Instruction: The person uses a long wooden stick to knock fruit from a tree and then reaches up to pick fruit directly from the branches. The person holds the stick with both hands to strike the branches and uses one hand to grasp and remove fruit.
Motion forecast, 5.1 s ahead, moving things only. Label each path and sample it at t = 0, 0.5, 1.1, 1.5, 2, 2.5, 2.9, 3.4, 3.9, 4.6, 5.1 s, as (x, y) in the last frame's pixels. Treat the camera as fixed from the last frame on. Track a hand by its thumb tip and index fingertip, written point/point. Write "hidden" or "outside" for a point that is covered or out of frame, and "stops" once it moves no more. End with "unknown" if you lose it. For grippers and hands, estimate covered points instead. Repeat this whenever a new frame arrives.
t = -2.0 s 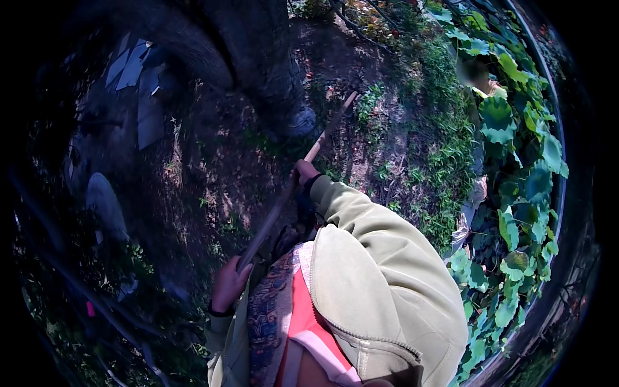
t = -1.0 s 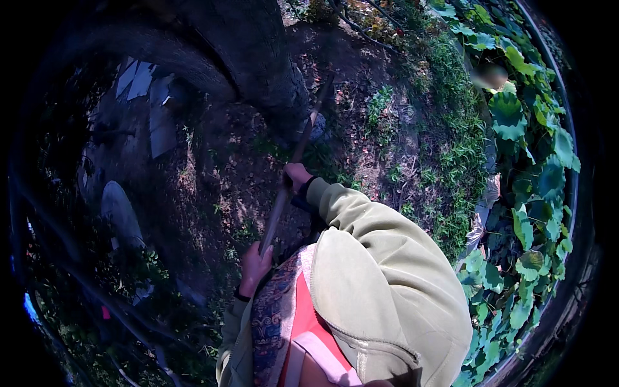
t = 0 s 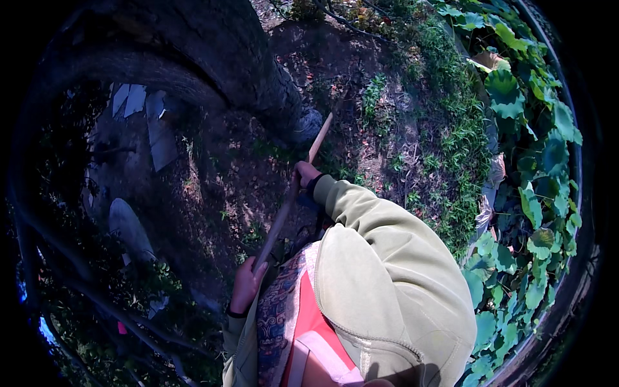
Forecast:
long wooden-handled hoe: (304, 170) (309, 144) (309, 137) (327, 121) (329, 147) (342, 137) (322, 162) (296, 187) (282, 209) (278, 201) (280, 201)
left hand: (266, 263)/(262, 262) (283, 230)/(278, 225) (281, 226)/(276, 226) (297, 199)/(288, 199) (296, 222)/(286, 220) (297, 226)/(291, 224) (269, 242)/(264, 242) (247, 255)/(242, 259) (243, 240)/(247, 250) (238, 233)/(244, 239) (236, 234)/(242, 240)
right hand: (294, 167)/(294, 168) (300, 146)/(300, 147) (296, 144)/(298, 143) (307, 136)/(309, 136) (315, 150)/(313, 149) (324, 140)/(324, 141) (303, 162)/(302, 160) (291, 206)/(287, 199) (298, 202)/(295, 194) (297, 193)/(294, 180) (294, 185)/(294, 183)

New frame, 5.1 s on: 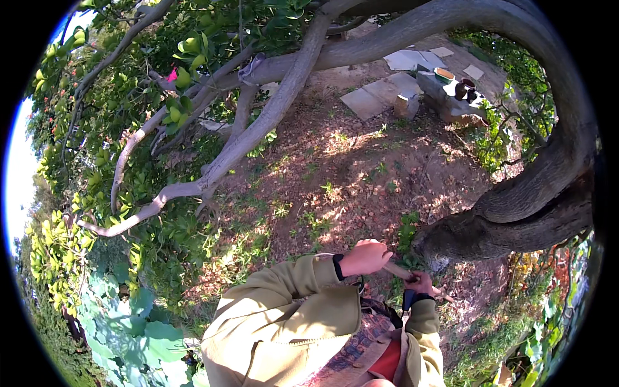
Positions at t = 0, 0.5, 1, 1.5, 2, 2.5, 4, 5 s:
long wooden-handled hoe: (411, 278) (414, 277) (408, 277) (412, 283) (416, 283) (419, 288) (421, 288) (435, 294)
left hand: (395, 255)/(383, 258) (395, 256)/(382, 256) (376, 264)/(365, 258) (364, 267)/(364, 258) (352, 260)/(358, 251) (365, 273)/(368, 265) (349, 271)/(356, 262) (365, 279)/(373, 271)
right hand: (411, 277)/(412, 275) (415, 271)/(414, 274) (407, 273)/(404, 272) (406, 267)/(403, 268) (410, 268)/(409, 268) (418, 274)/(415, 273) (412, 274)/(410, 274) (430, 280)/(428, 280)

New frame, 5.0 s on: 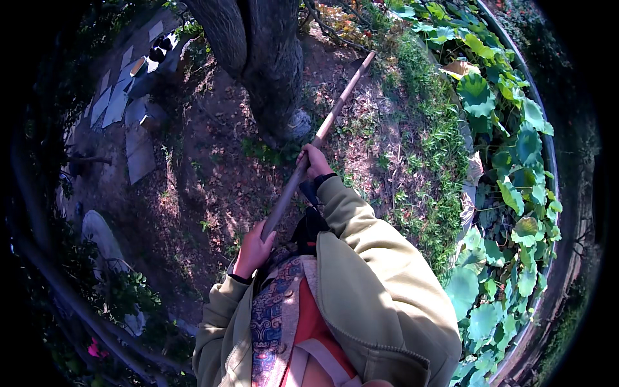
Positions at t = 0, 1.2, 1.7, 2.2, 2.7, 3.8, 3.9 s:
long wooden-handled hoe: (315, 145) (313, 150) (303, 162) (317, 153) (306, 179) (293, 182) (291, 180)
left hand: (274, 233)/(268, 222) (272, 229)/(266, 217) (262, 249)/(256, 239) (268, 230)/(263, 220) (244, 259)/(242, 249) (227, 278)/(224, 268) (237, 278)/(233, 268)
right hand: (302, 146)/(302, 148) (302, 150)/(302, 152) (289, 168)/(290, 170) (305, 155)/(304, 157) (297, 176)/(297, 176) (289, 177)/(289, 178) (292, 168)/(292, 169)

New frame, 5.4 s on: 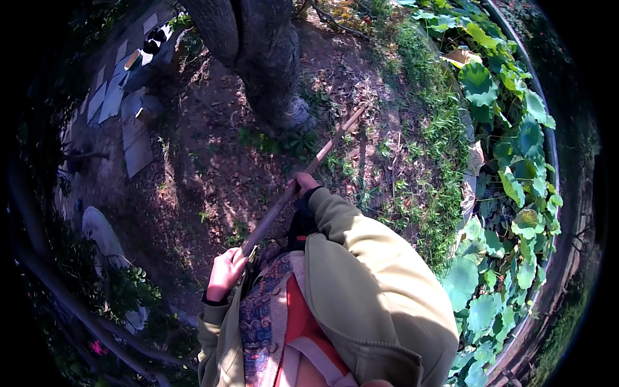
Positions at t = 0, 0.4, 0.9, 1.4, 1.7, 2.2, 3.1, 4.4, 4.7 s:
long wooden-handled hoe: (303, 176) (310, 159) (308, 176) (310, 172) (309, 170) (346, 131) (317, 140) (359, 115) (376, 117)
left hand: (247, 259)/(242, 251) (254, 250)/(251, 240) (254, 256)/(249, 248) (260, 246)/(254, 241) (261, 242)/(255, 232) (279, 204)/(274, 189) (266, 214)/(259, 201) (305, 184)/(298, 170) (343, 153)/(338, 143)
right hand: (296, 174)/(294, 175) (304, 153)/(303, 155) (300, 175)/(299, 176) (304, 166)/(302, 168) (303, 162)/(302, 163) (339, 124)/(336, 126) (319, 131)/(316, 132) (359, 103)/(357, 105) (368, 114)/(366, 116)

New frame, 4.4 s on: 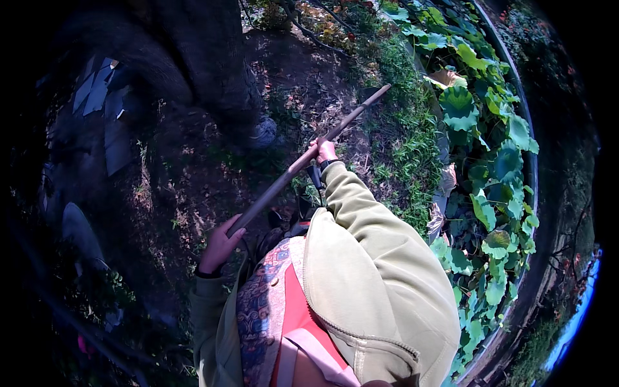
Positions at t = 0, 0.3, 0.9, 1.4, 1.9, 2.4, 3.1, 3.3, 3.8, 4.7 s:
long wooden-handled hoe: (308, 157) (326, 157) (291, 170) (334, 154) (336, 159) (321, 168) (325, 149) (310, 161) (310, 157) (332, 147)
left hand: (245, 231)/(241, 215) (279, 204)/(277, 193) (231, 237)/(226, 218) (283, 199)/(280, 183) (297, 201)/(294, 185) (263, 226)/(259, 206) (284, 192)/(280, 177) (256, 219)/(252, 204) (245, 220)/(243, 207) (277, 190)/(273, 182)
right hand: (316, 137)/(314, 139) (325, 147)/(323, 148) (293, 155)/(290, 157) (337, 140)/(334, 141) (339, 148)/(335, 149) (332, 151)/(327, 153) (331, 136)/(327, 138) (322, 142)/(318, 145) (319, 139)/(319, 141) (332, 138)/(330, 141)

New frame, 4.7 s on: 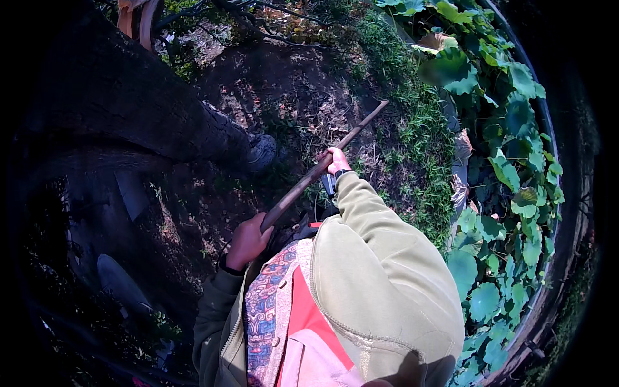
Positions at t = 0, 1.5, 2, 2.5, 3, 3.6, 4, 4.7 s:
long wooden-handled hoe: (324, 163) (286, 187) (306, 179) (274, 204) (273, 201) (259, 227) (265, 212) (255, 224)
left hand: (273, 228)/(268, 221) (226, 268)/(220, 256) (250, 258)/(246, 250) (218, 285)/(216, 279) (219, 284)/(217, 276) (203, 302)/(201, 294) (212, 294)/(212, 287) (210, 298)/(208, 290)
right hand: (326, 147)/(325, 150) (286, 176)/(286, 178) (307, 168)/(307, 168) (271, 198)/(270, 198) (272, 189)/(276, 187) (257, 215)/(254, 215) (264, 200)/(268, 198) (254, 207)/(254, 205)

